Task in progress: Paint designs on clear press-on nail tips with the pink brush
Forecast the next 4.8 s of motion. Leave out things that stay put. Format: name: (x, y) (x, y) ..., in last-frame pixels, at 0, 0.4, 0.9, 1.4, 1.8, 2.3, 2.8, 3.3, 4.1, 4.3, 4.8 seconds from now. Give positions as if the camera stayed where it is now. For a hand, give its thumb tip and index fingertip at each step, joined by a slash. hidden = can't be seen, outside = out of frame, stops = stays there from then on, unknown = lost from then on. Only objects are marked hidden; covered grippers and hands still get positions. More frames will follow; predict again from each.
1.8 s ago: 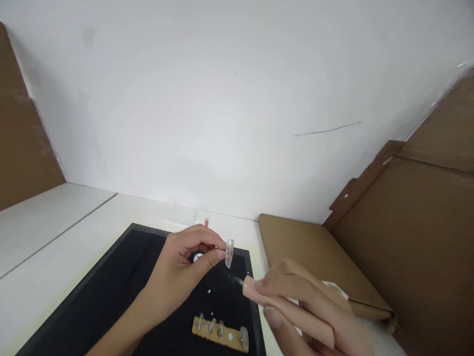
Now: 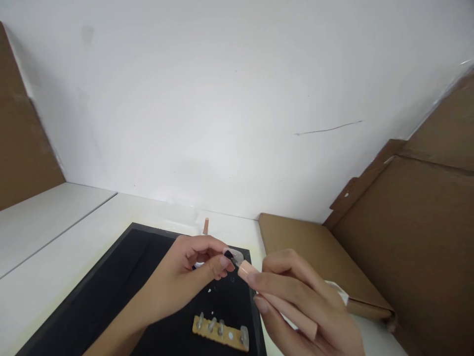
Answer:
clear nail tip on a small holder: (236, 255) (234, 253) (234, 255) (230, 256) (229, 254) (230, 255) (230, 251) (229, 250) (228, 251) (227, 252) (223, 248)
pink-handled polish brush: (273, 298) (274, 296) (275, 295) (279, 295) (281, 297) (276, 291) (276, 297) (276, 297) (274, 289) (280, 292) (274, 290)
left hand: (231, 260)/(234, 261) (228, 255)/(233, 260) (229, 258)/(232, 261) (226, 259)/(229, 264) (224, 253)/(229, 261) (226, 255)/(231, 263) (227, 254)/(231, 262) (224, 252)/(230, 261) (225, 253)/(231, 262) (222, 254)/(228, 263) (220, 247)/(224, 256)
right hand: (263, 286)/(242, 282) (265, 285)/(245, 280) (261, 288)/(246, 276) (264, 286)/(250, 282) (264, 284)/(250, 278) (262, 280)/(249, 281) (262, 284)/(244, 280) (262, 286)/(245, 276) (261, 281)/(244, 273) (266, 283)/(253, 283) (262, 281)/(244, 272)

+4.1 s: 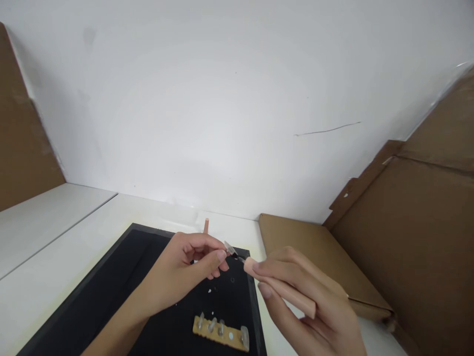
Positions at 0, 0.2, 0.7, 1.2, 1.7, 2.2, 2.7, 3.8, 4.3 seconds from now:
clear nail tip on a small holder: (230, 249) (229, 251) (225, 246) (226, 248) (224, 246) (222, 245) (221, 246) (222, 253) (219, 250)
pink-handled polish brush: (276, 285) (281, 287) (276, 286) (264, 272) (263, 271) (259, 267) (249, 261) (246, 260) (274, 260)
left hand: (228, 252)/(233, 260) (224, 252)/(230, 261) (222, 246)/(226, 254) (228, 246)/(228, 253) (225, 248)/(226, 247) (224, 245)/(227, 248) (225, 253)/(229, 245) (228, 254)/(231, 254) (223, 246)/(228, 253)
right hand: (263, 278)/(246, 270) (267, 279)/(255, 279) (264, 277)/(247, 269) (258, 267)/(253, 263) (255, 272)/(241, 264) (259, 272)/(246, 266) (254, 271)/(248, 265) (257, 272)/(240, 272) (277, 269)/(272, 256)

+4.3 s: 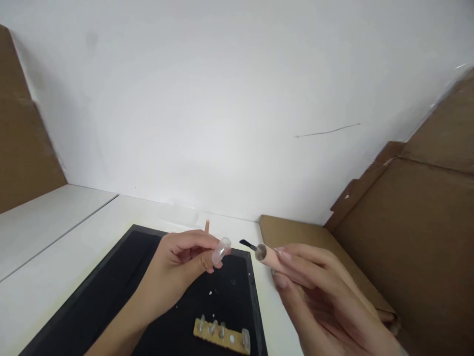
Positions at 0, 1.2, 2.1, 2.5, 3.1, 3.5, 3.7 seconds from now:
clear nail tip on a small holder: (221, 251) (205, 240) (206, 236) (205, 234) (199, 234) stops
pink-handled polish brush: (276, 261) (307, 300) hidden hidden (282, 331) (300, 344) (285, 332)
square white polish bottle: hidden (195, 328) hidden hidden (256, 299) (276, 314) (263, 302)
left hand: (225, 247)/(230, 255) (211, 238)/(219, 250) (208, 238)/(216, 245) (207, 236)/(213, 245) (204, 236)/(208, 243) stops
right hand: (278, 271)/(273, 257) (290, 249)/(286, 269) unknown

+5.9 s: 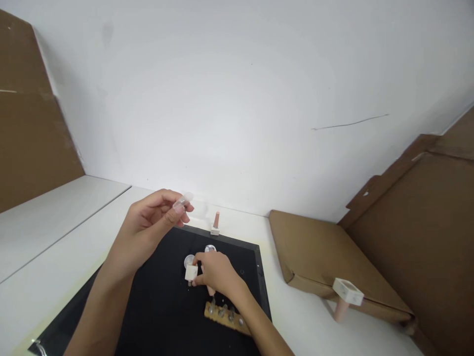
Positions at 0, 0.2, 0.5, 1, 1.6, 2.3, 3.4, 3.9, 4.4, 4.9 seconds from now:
clear nail tip on a small holder: (183, 201) (183, 201) (183, 201) (196, 213) (202, 226) (203, 225) stops
pink-handled polish brush: hidden hidden (215, 276) (244, 220) (234, 245) (235, 236) (236, 247) (233, 250) (235, 231) (257, 246)
left hand: (185, 203)/(188, 208) (184, 202)/(188, 209) (184, 203)/(188, 210) (197, 213)/(200, 222) (200, 225)/(203, 233) (202, 224)/(204, 234) (199, 219)/(200, 229) (193, 216)/(203, 224) (191, 216)/(203, 225) (192, 219)/(199, 224)

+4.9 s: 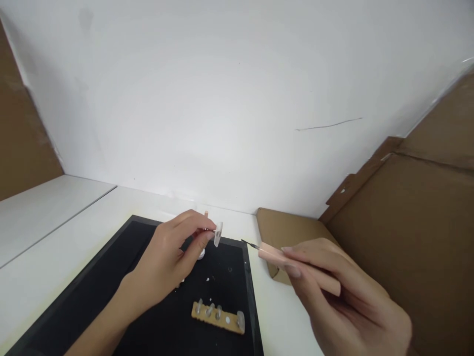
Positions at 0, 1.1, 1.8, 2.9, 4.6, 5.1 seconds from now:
clear nail tip on a small holder: (218, 234) (229, 253) (230, 251) (230, 247) (231, 260) (227, 252)
pink-handled polish brush: (291, 265) (278, 258) (281, 273) (274, 272) hidden (274, 230)
left hand: (205, 231)/(214, 237) (217, 244)/(228, 254) (215, 246)/(226, 256) (216, 241)/(227, 248) (218, 250)/(227, 261) (216, 243)/(221, 256)
right hand: (286, 255)/(285, 258) (278, 261)/(271, 255) (278, 271)/(274, 269) (290, 274)/(281, 299) unknown

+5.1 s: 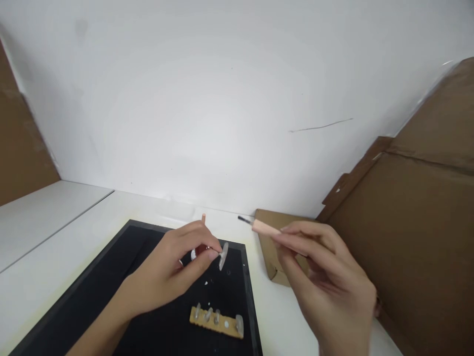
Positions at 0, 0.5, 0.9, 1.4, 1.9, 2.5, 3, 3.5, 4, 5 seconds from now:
clear nail tip on a small holder: (224, 256) (207, 220) (214, 224) (215, 234) (217, 234) (215, 236) (214, 236) (211, 236) (199, 234) (202, 229)
pink-handled polish brush: (270, 232) (248, 214) (244, 221) (239, 232) (238, 233) (224, 236) (229, 232) (227, 237) (205, 238) (214, 236)
left hand: (212, 248)/(217, 260) (207, 217)/(208, 223) (216, 221)/(215, 225) (216, 229)/(217, 233) (215, 230)/(217, 236) (220, 228)/(218, 234) (218, 231)/(213, 237) (215, 230)/(212, 236) (204, 229)/(203, 234) (207, 229)/(204, 232)
right hand: (279, 244)/(269, 235) (261, 205)/(254, 199) (251, 213)/(251, 217) (239, 238)/(238, 232) (241, 242)/(236, 238) (231, 246)/(219, 242) (230, 241)/(222, 238) (230, 241)/(224, 236) (213, 243)/(207, 242) (219, 242)/(211, 239)

